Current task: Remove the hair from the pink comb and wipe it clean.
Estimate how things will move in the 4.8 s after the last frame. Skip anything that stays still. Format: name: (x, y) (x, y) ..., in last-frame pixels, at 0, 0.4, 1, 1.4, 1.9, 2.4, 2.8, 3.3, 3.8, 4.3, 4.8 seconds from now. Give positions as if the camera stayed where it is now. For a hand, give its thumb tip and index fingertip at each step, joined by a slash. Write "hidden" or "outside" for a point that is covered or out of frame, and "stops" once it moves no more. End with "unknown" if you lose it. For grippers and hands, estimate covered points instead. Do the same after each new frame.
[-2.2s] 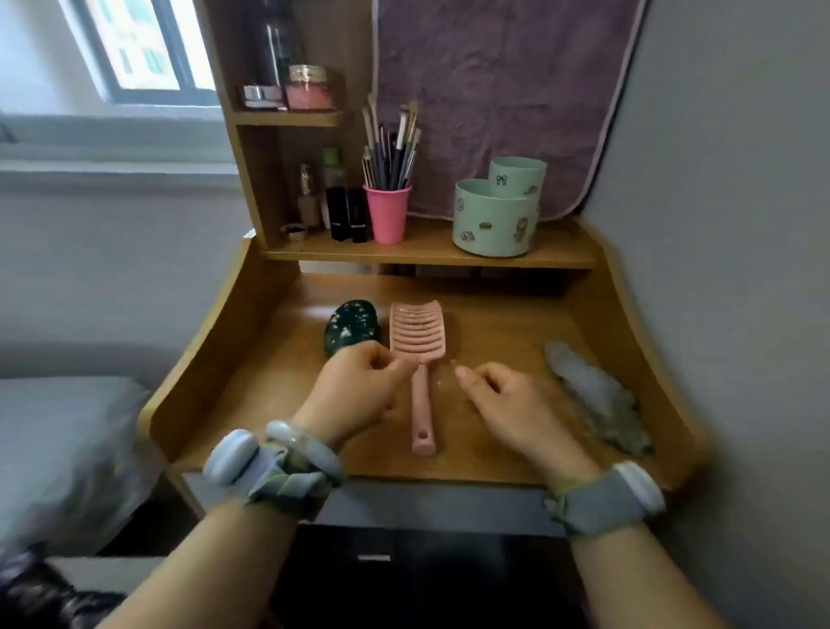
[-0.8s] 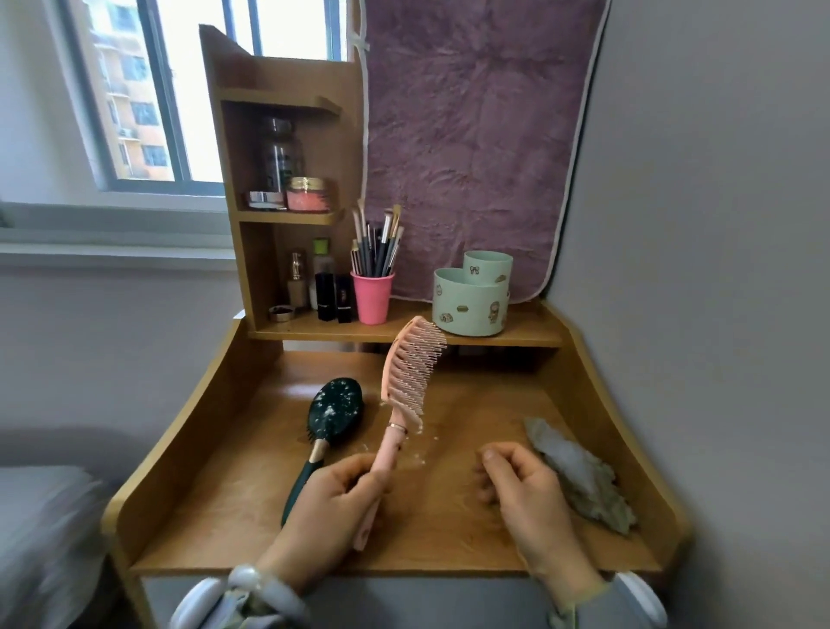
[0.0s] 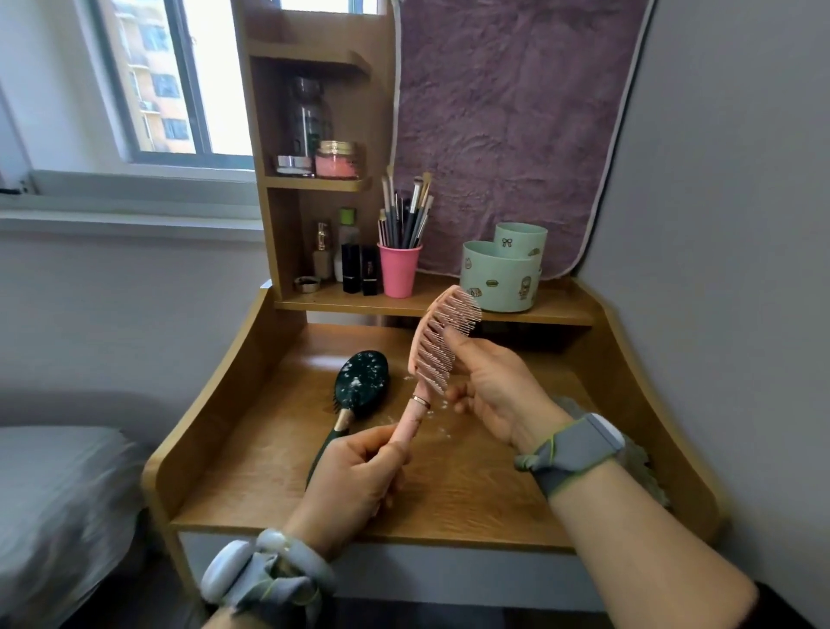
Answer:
pink vented hairbrush: (428, 383) (431, 383) (401, 370) (406, 372) (402, 373) (397, 373) stops
left hand: (405, 439)/(420, 447) (406, 440)/(422, 442) (387, 427)/(401, 439) (390, 429)/(407, 430) (390, 430)/(403, 440) stops
right hand: (442, 328)/(434, 348) (455, 352)/(455, 352) (532, 374)/(527, 368) (433, 436)/(434, 379) (440, 427)/(430, 431) (537, 267)/(521, 270) (548, 255)/(537, 258) (490, 394)/(483, 368) (477, 345)/(479, 313) (396, 425)/(398, 421) (503, 353)/(495, 349)

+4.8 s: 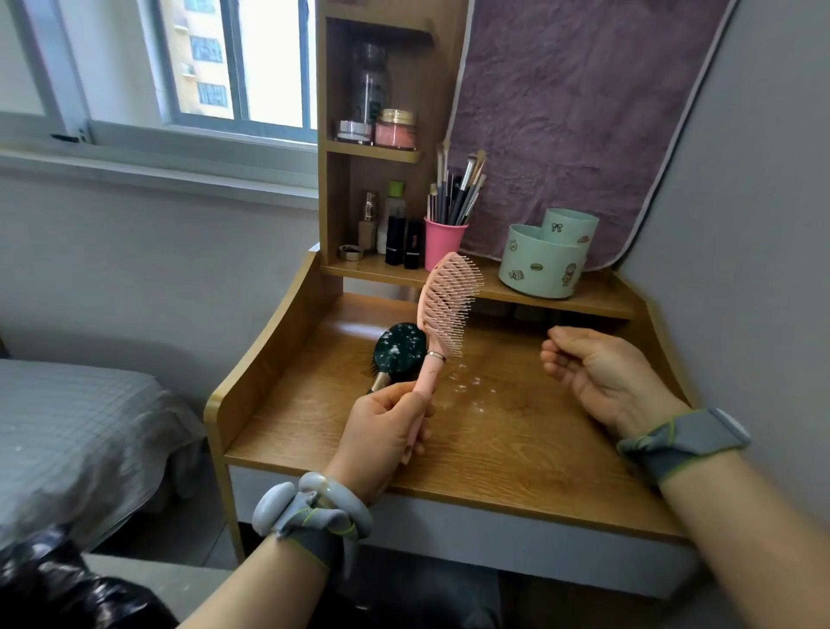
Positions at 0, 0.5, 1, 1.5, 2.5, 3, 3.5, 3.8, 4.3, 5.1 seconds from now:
pink vented hairbrush: (438, 341) (441, 342) (442, 345) (444, 349) (448, 335) (464, 299) (471, 318) (481, 321) (453, 319) (416, 318)
left hand: (426, 394)/(440, 401) (433, 391)/(440, 409) (431, 396)/(444, 412) (432, 400)/(442, 410) (440, 395)/(436, 365) (441, 359)/(423, 321) (435, 372)/(421, 334) (449, 362)/(447, 372) (423, 362)/(435, 363) (378, 358)/(407, 360)
right hand: (547, 333)/(538, 329) (429, 390)/(426, 389) (458, 373)/(456, 379) (548, 339)/(546, 345) (518, 343)/(511, 350) (530, 341)/(543, 310) (530, 338)/(518, 334) (524, 346)/(530, 302) (510, 342)/(508, 350) (528, 308)/(532, 300)

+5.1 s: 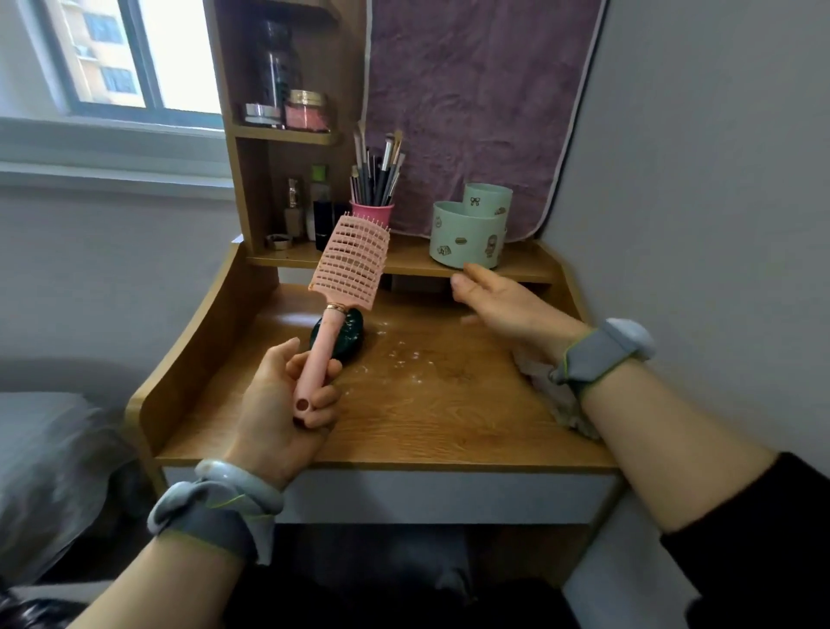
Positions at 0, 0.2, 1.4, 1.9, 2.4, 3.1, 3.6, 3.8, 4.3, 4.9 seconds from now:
pink vented hairbrush: (341, 298) (345, 304) (366, 298) (389, 289) (438, 259) (434, 237) (449, 252) (462, 249) (473, 249) (434, 252)
grey cleaning cloth: (560, 396) (560, 396) (560, 396) (558, 333) (413, 297) (490, 315) (440, 332) (485, 323) (483, 333) (430, 341)
left hand: (305, 341)/(337, 341) (314, 352)/(342, 349) (359, 342)/(385, 346) (357, 333)/(385, 340) (404, 320)/(391, 295) (400, 323)/(400, 296) (434, 328)/(385, 274) (408, 338)/(418, 306) (414, 340)/(438, 325) (387, 327)/(386, 296)
right hand: (446, 279)/(454, 272) (462, 254)/(463, 261) (519, 347)/(522, 315) (554, 343)/(552, 329) (391, 314)/(394, 300) (498, 282)/(486, 279) (415, 272)/(418, 269) (422, 263)/(416, 271) (420, 273)/(423, 274) (399, 278)/(411, 277)

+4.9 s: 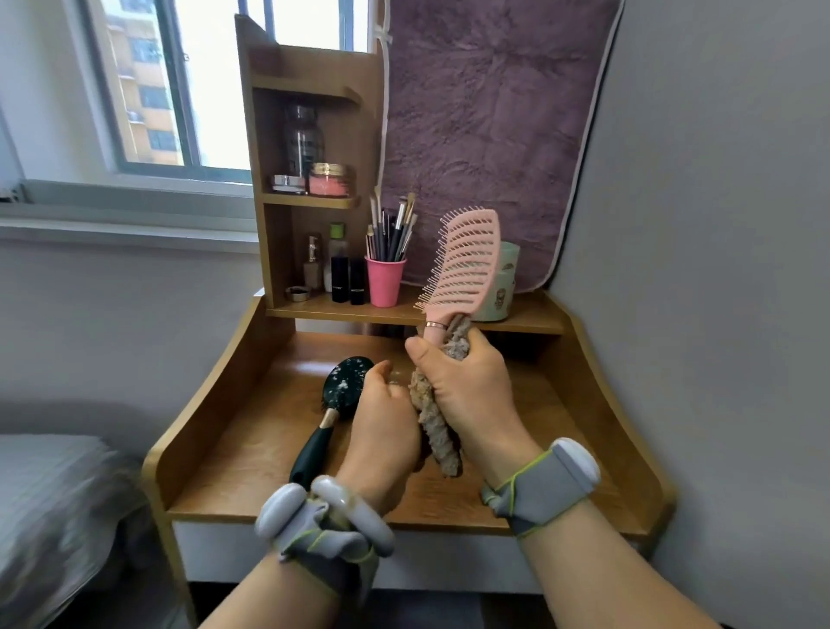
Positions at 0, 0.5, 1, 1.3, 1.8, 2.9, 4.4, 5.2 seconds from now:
pink vented hairbrush: (442, 311) (428, 320) (344, 313) (388, 332) (421, 335) (437, 406) (429, 379) (419, 372)
grey cleaning cloth: (436, 409) (467, 434) (491, 453) (453, 430) (428, 346) (518, 368) (467, 425) (471, 419)
left hand: (397, 382)/(397, 351) (446, 359)/(455, 337) (346, 311)/(377, 314) (391, 334)/(434, 346) (415, 370)/(440, 400) (422, 406)/(441, 440) (433, 392)/(451, 428) (417, 380)/(419, 388)
right hand: (409, 337)/(420, 336) (429, 378)/(437, 371) (437, 393)/(444, 396) (438, 360)/(424, 356) (429, 372)/(423, 352) (502, 297)/(493, 299) (434, 336)/(423, 321) (461, 339)/(451, 324)

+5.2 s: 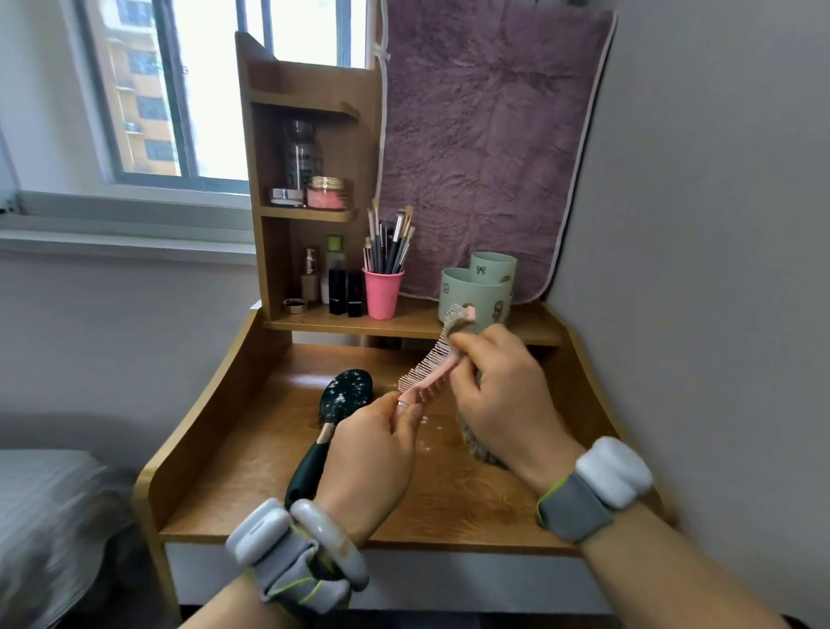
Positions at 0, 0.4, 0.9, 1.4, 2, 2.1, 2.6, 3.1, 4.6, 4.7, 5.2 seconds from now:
pink vented hairbrush: (419, 386) (407, 378) (424, 416) (396, 390) (402, 390) (393, 393) (415, 392) (419, 347) (407, 377) (412, 380) (425, 325)
grey cleaning cloth: (472, 434) (462, 432) (496, 398) (523, 388) (459, 461) (467, 480) (489, 421) (391, 372) (513, 427) (505, 428) (461, 470)
left hand: (417, 394)/(419, 403) (409, 378)/(397, 430) (441, 434)/(410, 457) (418, 412)/(415, 421) (423, 437)/(433, 427) (415, 444)/(429, 424) (424, 438)/(436, 427) (416, 432)/(432, 434) (412, 402)/(428, 402) (416, 405)/(431, 410) (429, 408)/(446, 416)
right hand: (461, 353)/(451, 337) (458, 360)/(440, 337) (482, 309)/(461, 292) (517, 315)/(500, 293) (434, 390)/(419, 363) (430, 412)/(409, 391) (461, 344)/(450, 316) (403, 400)/(389, 370) (499, 364)/(481, 332) (489, 361)/(472, 330) (411, 361)/(401, 350)

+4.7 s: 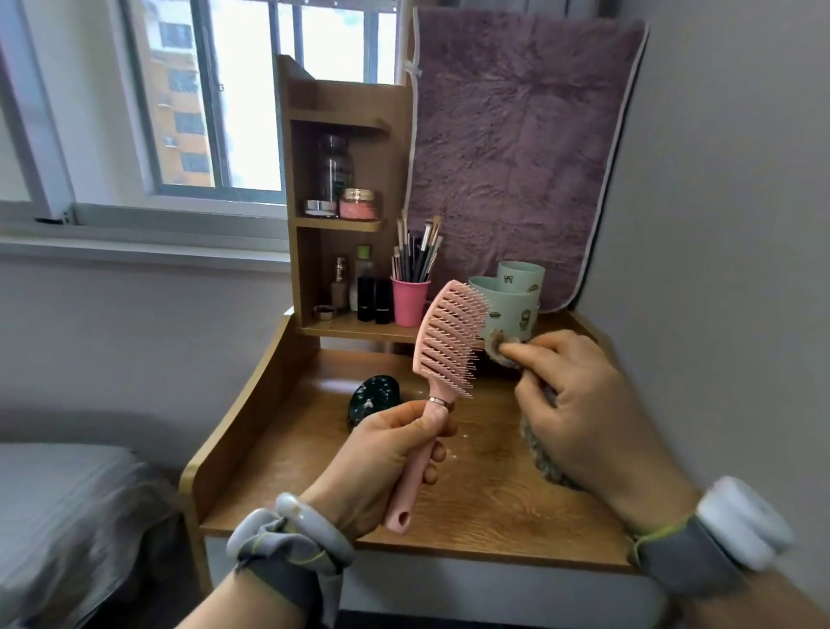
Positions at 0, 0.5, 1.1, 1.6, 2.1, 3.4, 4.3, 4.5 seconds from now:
pink vented hairbrush: (442, 388) (455, 334) (463, 327) (457, 397) (451, 369) (440, 384) stops
grey cleaning cloth: (536, 438) (492, 479) (506, 422) (517, 372) (485, 482) (513, 421) (490, 450) (479, 479)
left hand: (447, 413)/(460, 418) (459, 416)/(476, 424) (461, 413)/(474, 426) (464, 427)/(474, 426) (445, 417)/(456, 436) (431, 406)/(461, 408) (441, 406)/(458, 419) (437, 402)/(455, 425)
right hand: (520, 371)/(503, 340) (443, 369)/(433, 358) (474, 360)/(469, 359) (526, 300)/(523, 300) (438, 394)/(426, 398) (498, 334)/(488, 310) (482, 355)/(472, 328) (469, 380)/(456, 352)

